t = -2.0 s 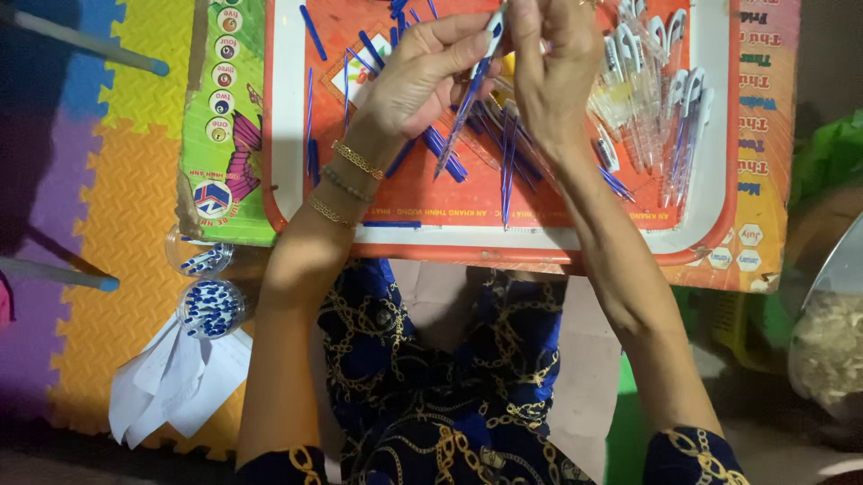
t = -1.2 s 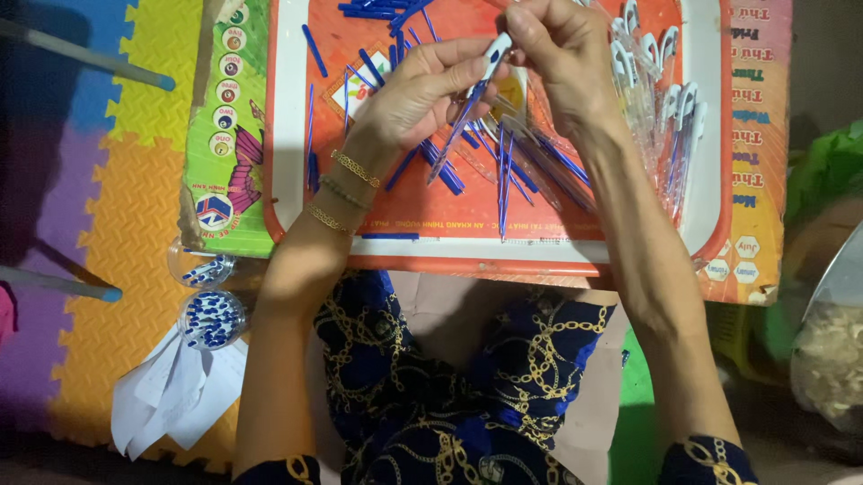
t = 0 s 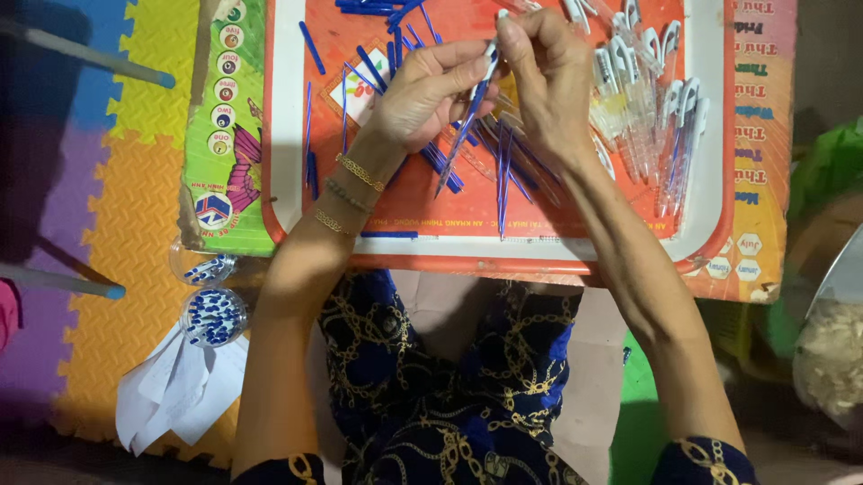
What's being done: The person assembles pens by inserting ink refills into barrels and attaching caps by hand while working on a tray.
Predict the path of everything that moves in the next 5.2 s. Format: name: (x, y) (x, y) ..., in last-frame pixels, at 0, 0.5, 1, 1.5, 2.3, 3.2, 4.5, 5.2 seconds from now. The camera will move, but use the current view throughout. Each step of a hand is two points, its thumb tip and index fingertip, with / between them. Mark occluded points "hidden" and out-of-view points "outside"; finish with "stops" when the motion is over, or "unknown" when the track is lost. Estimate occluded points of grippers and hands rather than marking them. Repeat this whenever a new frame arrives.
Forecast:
left hand: (487, 66)/(504, 46) (492, 67)/(514, 48) (499, 78)/(516, 63) (494, 76)/(514, 60) (490, 74)/(509, 67) (484, 68)/(502, 62) (499, 73)/outside (494, 70)/(497, 24)
right hand: (503, 24)/(501, 49) (520, 9)/(520, 40) (519, 10)/(520, 21) (516, 9)/(512, 34) (513, 16)/(513, 41) (511, 23)/(504, 57) (509, 19)/(504, 35) (504, 22)/(501, 29)

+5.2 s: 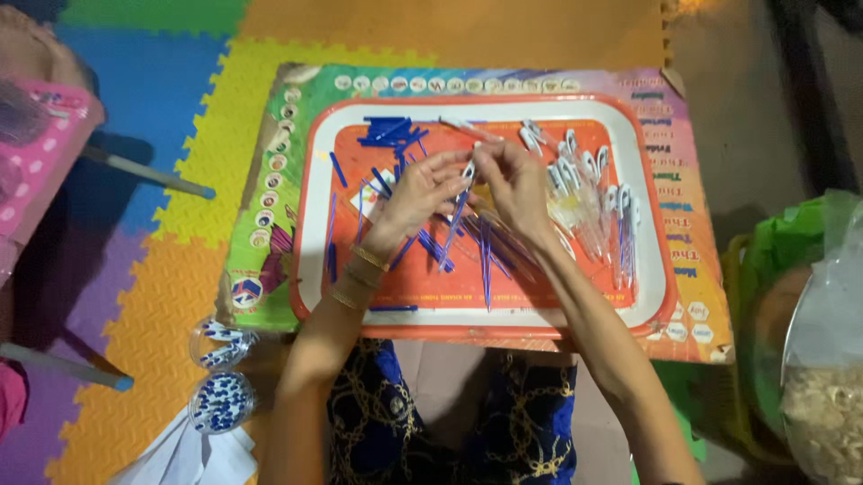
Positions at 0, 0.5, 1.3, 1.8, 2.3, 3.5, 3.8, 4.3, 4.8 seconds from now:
left hand: (470, 183)/(471, 153) (469, 187)/(467, 152) (467, 196)/(470, 173) (474, 207)/(476, 169) (469, 199)/(470, 175) (465, 200)/(475, 180) (465, 200)/(483, 182) stops
right hand: (474, 154)/(472, 158) (462, 164)/(464, 164) (473, 163)/(470, 153) (483, 161)/(482, 163) (475, 170)/(475, 165) (481, 170)/(474, 164) (490, 160)/(488, 168) (486, 162)/(486, 160) (501, 153)/(498, 164)

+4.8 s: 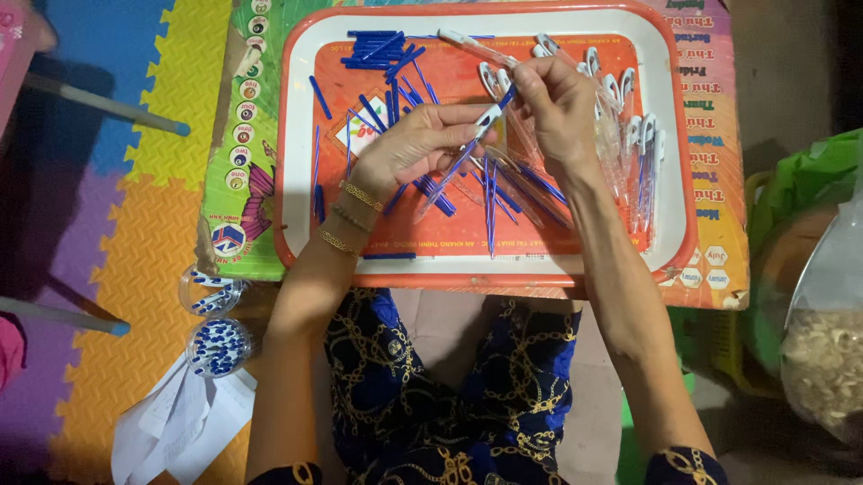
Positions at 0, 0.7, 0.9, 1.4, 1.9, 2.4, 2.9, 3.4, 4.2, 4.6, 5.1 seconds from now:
right hand: (518, 69)/(513, 83) (496, 79)/(497, 94) (491, 90)/(489, 105) (501, 78)/(489, 86) (496, 83)/(498, 99) (503, 76)/(499, 88) (496, 79)/(494, 88) (505, 75)/(497, 94) (498, 82)/(490, 97) (517, 66)/(510, 83) (514, 66)/(513, 84)

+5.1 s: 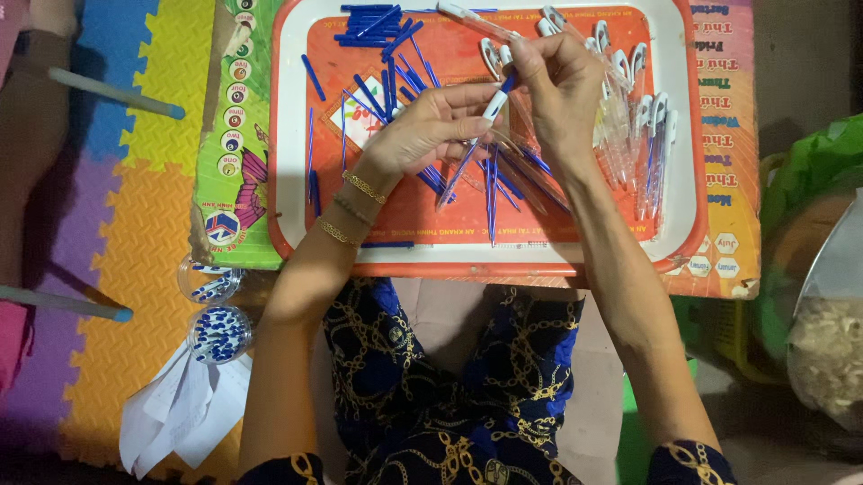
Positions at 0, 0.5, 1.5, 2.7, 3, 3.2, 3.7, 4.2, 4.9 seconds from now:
thin blue ink refill: hidden hidden hidden hidden hidden hidden (553, 167) (583, 110) (554, 126)
left hand: (490, 128)/(505, 90) (480, 109)/(495, 80) unknown
right hand: (517, 41)/(516, 61) (498, 63)/(496, 96) (501, 52)/(496, 40) (418, 163)/(419, 150) (410, 157)/(441, 152) (434, 160)/(461, 159) (563, 148)/(557, 145) (574, 123)/(576, 129) (551, 128)/(553, 139)

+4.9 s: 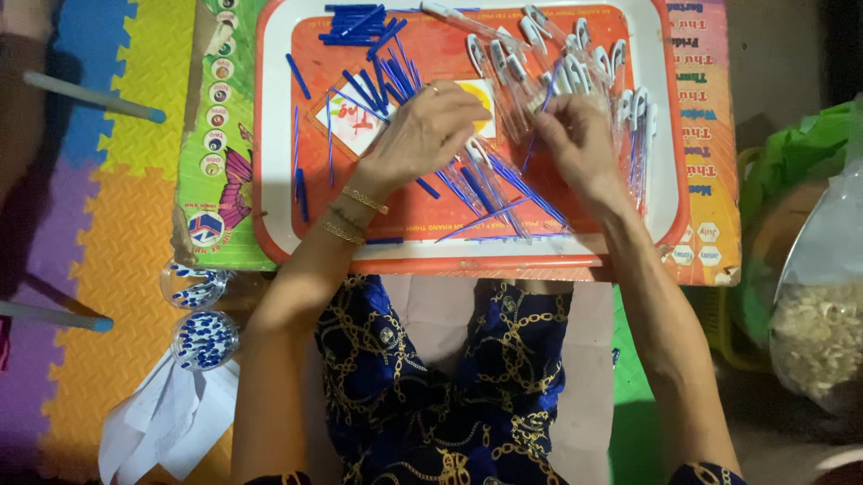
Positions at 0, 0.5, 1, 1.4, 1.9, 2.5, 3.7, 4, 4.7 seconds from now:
thin blue ink refill: (542, 115) (569, 94) (577, 85) (590, 78) (583, 82) (588, 88) (520, 127) (524, 122) (526, 72)
left hand: (473, 119)/(490, 115) (497, 125)/(498, 122) (497, 116)/(509, 122) (515, 115)/(523, 107) (519, 120)/(526, 110) (508, 92)/(508, 84) (496, 75)/(503, 58) (513, 89)/(511, 60) (475, 52)/(475, 47)
right hand: (539, 117)/(541, 127) (564, 100)/(563, 110) (577, 87)/(579, 94) (576, 83)/(583, 90) (572, 84)/(578, 91) (573, 89)/(583, 91) (522, 135)/(513, 134) (523, 120)/(516, 124) (569, 100)/(559, 62)

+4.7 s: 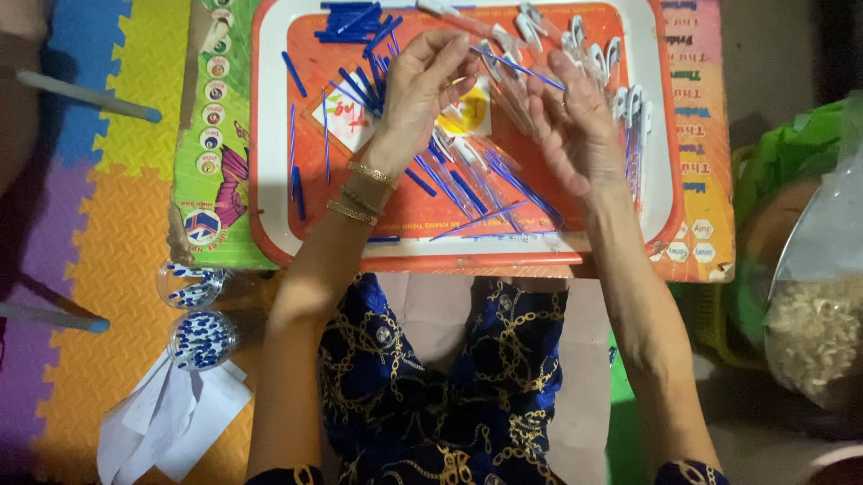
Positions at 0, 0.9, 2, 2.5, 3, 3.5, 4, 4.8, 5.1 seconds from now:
thin blue ink refill: (518, 67) (548, 50) (555, 47) (560, 46) (579, 39) (590, 37) (560, 44) (425, 86) (344, 57)
clear pen barrel with white clip: hidden (476, 123) (476, 123) (485, 112) (477, 139) (466, 119) (469, 124) (417, 79) (330, 53)
clear pen barrel with white clip: (487, 186) (487, 186) (487, 186) (487, 186) (487, 186) (487, 186) (487, 186) (487, 186) (478, 169)
left hand: (467, 48)/(467, 43) (462, 145)/(453, 117) (513, 143)/(488, 117) (508, 146)/(498, 131) (515, 122)/(516, 95) (505, 100)/(517, 78) (506, 99)/(518, 79) (453, 39)/(450, 15) (339, 1)/outside
right hand: (561, 94)/(551, 57) (545, 44)/(533, 43) (558, 36)/(545, 37) (560, 38)/(554, 38) (575, 30)/(568, 37) (584, 34)/(577, 29) (556, 43)/(543, 39) (469, 116)/(469, 108) (452, 150)/(461, 123)

